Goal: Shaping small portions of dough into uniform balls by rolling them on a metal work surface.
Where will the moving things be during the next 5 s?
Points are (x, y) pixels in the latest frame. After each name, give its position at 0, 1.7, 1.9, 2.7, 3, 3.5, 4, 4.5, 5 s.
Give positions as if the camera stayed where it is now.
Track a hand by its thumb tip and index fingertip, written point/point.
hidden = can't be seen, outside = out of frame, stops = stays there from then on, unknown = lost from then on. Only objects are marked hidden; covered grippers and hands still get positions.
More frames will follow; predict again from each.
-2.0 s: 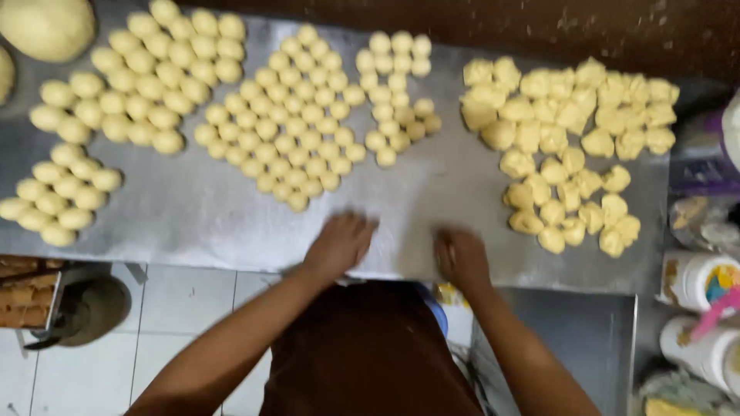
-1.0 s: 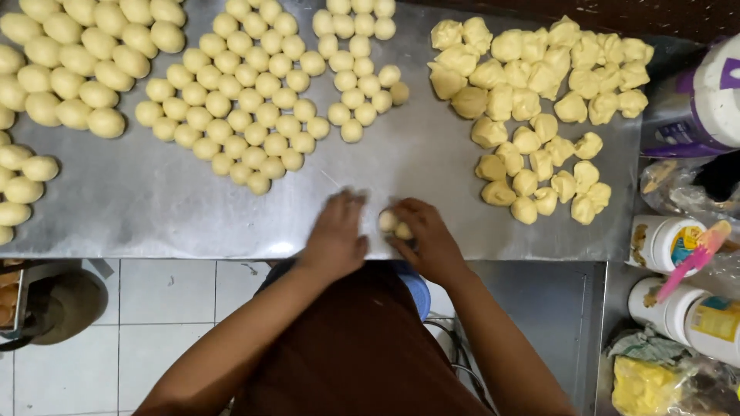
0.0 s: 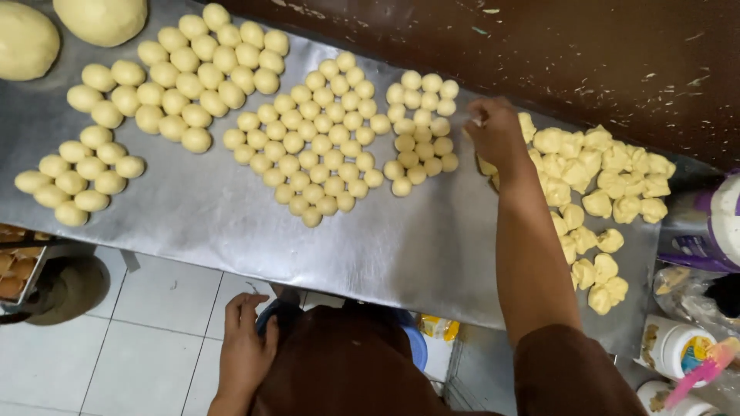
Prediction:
small dough ball: (475, 120) (467, 98) stops
small dough ball: hidden (549, 54) (583, 58) (440, 277) (437, 301) (419, 297) hidden hidden hidden
left hand: (271, 318)/(266, 297) (296, 323)/(300, 314) (325, 290)/(329, 283) (436, 281)/(449, 274) (418, 295)/(436, 296) (427, 294)/(429, 286) (392, 257)/(402, 237) (401, 295)/(410, 282) (373, 265)/(381, 253)
right hand: (467, 122)/(468, 111) (572, 32)/(577, 51) (625, 35)/(621, 53) (453, 303)/(470, 271) (459, 309)/(451, 299) (427, 306)/(426, 292) (443, 269)/(445, 247) (405, 283)/(408, 272) (443, 270)/(448, 259)

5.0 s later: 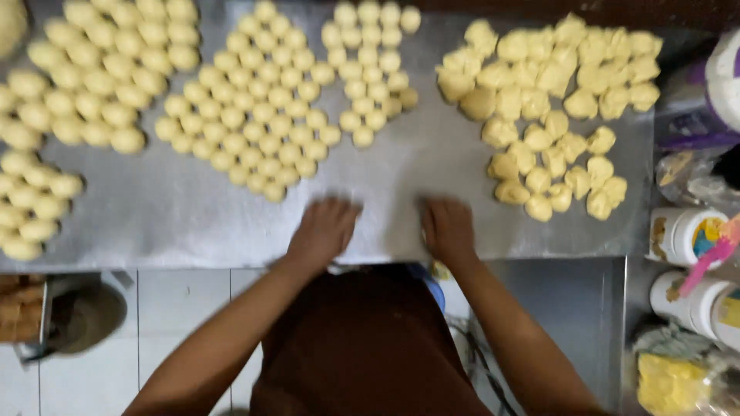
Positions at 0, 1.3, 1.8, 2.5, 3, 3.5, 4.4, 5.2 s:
small dough ball: hidden (407, 241) (447, 73) (412, 39) stops
small dough ball: hidden (392, 234) (430, 63) (412, 59) stops
small dough ball: hidden hidden (476, 27) (480, 34) outside (374, 255) (427, 238) hidden
left hand: (350, 227)/(355, 212) (366, 255)/(370, 212) (331, 251)/(325, 221) (333, 247)/(320, 216) (335, 252)/(323, 219) (372, 247)/(384, 246) (354, 250)/(354, 244) (380, 205)/(381, 201)
right hand: (424, 215)/(426, 202) (401, 250)/(393, 221) (429, 71)/(447, 50) (494, 36)/(490, 21) outside (377, 261)/(368, 246) (426, 243)/(425, 228) (396, 208)/(400, 189)

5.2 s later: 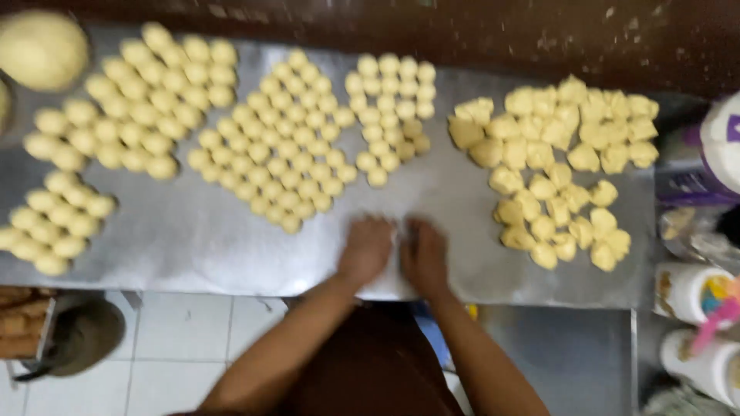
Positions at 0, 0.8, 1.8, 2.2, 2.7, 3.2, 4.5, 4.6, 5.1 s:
left hand: (388, 239)/(390, 235) (379, 274)/(382, 243) (343, 277)/(336, 250) (340, 276)/(334, 251) (340, 278)/(334, 254) stops
right hand: (404, 243)/(409, 226) (415, 289)/(441, 255) (435, 129)/(444, 120) (416, 172)/(417, 158) (374, 175)/(375, 149) (377, 176)/(379, 152) (415, 130)/(410, 120) (397, 127)/(391, 114) (388, 134)/(364, 102)

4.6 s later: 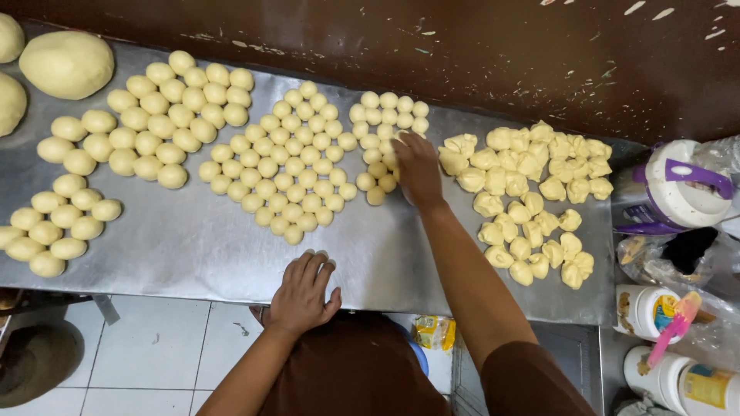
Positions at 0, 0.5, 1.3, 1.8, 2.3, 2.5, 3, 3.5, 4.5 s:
small dough ball: (420, 109) (420, 109) (420, 109) (420, 109) (420, 109) (420, 109) (419, 108) (456, 87) (418, 278)
small dough ball: (420, 125) (420, 125) (420, 125) (420, 125) (420, 125) (420, 125) (415, 124) (449, 105) (375, 261)
left hand: (338, 288)/(332, 266) (338, 286)/(334, 263) (339, 288)/(335, 266) (339, 288)/(334, 265) (338, 287)/(333, 263) (337, 287)/(332, 264) (337, 286)/(333, 263) (338, 283)/(334, 261) (382, 266)/(386, 252)
right hand: (396, 152)/(391, 140) (388, 157)/(368, 128) (378, 156)/(358, 124) (385, 136)/(384, 109) (421, 126)/(423, 111) (432, 126)/(428, 110) (418, 110)/(428, 99) (466, 93)/(461, 81) (410, 284)/(410, 268)

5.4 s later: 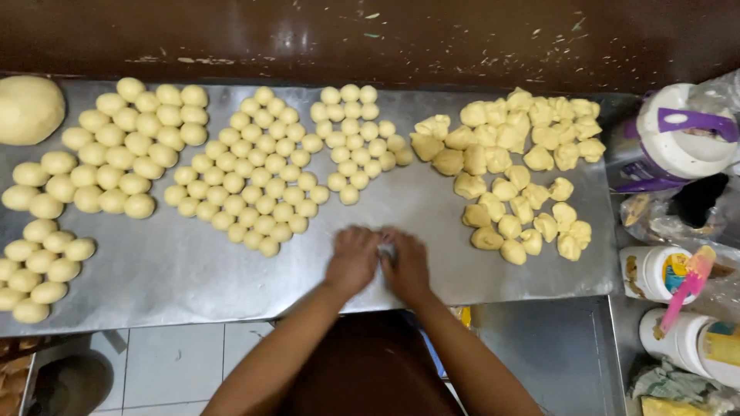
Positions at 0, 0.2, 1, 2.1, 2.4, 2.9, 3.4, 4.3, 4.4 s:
small dough ball: hidden hidden (418, 284) (423, 123) (386, 91) stops
small dough ball: hidden hidden hidden (407, 121) (401, 118) (393, 112) stops
small dough ball: (435, 126) (435, 126) (435, 126) (435, 126) (435, 126) (436, 118) (459, 120) (397, 277) (423, 278)
left hand: (376, 254)/(379, 244) (350, 297)/(356, 292) (363, 288)/(371, 281) (344, 282)/(337, 252) (342, 277)/(333, 250) (343, 278)/(333, 251) (345, 265)/(331, 245) (385, 270)/(392, 268) (362, 277)/(367, 281)
right hand: (381, 254)/(383, 241) (419, 293)/(413, 286) (409, 281)/(403, 266) (405, 128)/(418, 112) (384, 90)/(394, 94) (460, 107)/(436, 98) (461, 154)/(472, 120) (393, 277)/(389, 271) (417, 281)/(413, 273)

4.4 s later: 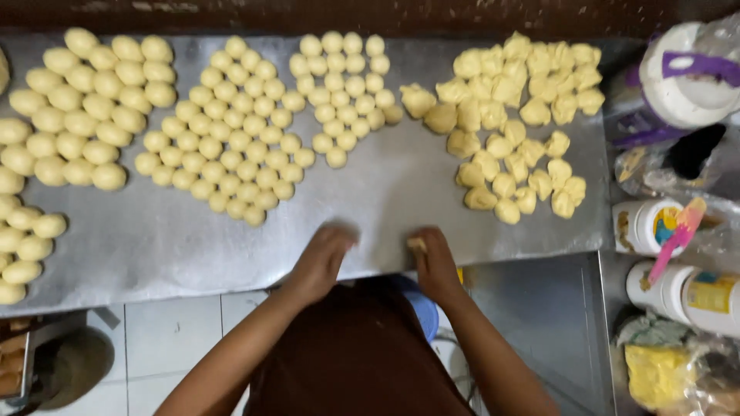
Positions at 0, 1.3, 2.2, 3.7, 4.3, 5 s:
small dough ball: (415, 243) hidden (396, 246) (390, 51) stops
small dough ball: hidden hidden (378, 243) (394, 70) stops
soft dough piece: (417, 99) (417, 99) (417, 99) (451, 51) (366, 256) (417, 250)
left hand: (352, 244)/(357, 248) (337, 221)/(339, 208) (375, 264)/(382, 220) (331, 246)/(323, 225) (352, 254)/(366, 256) (345, 244)/(353, 247)
right hand: (409, 246)/(405, 238) (394, 221)/(400, 204) (386, 264)/(388, 230) (457, 61)/(471, 30) (383, 253)/(377, 241) (415, 250)/(413, 242)

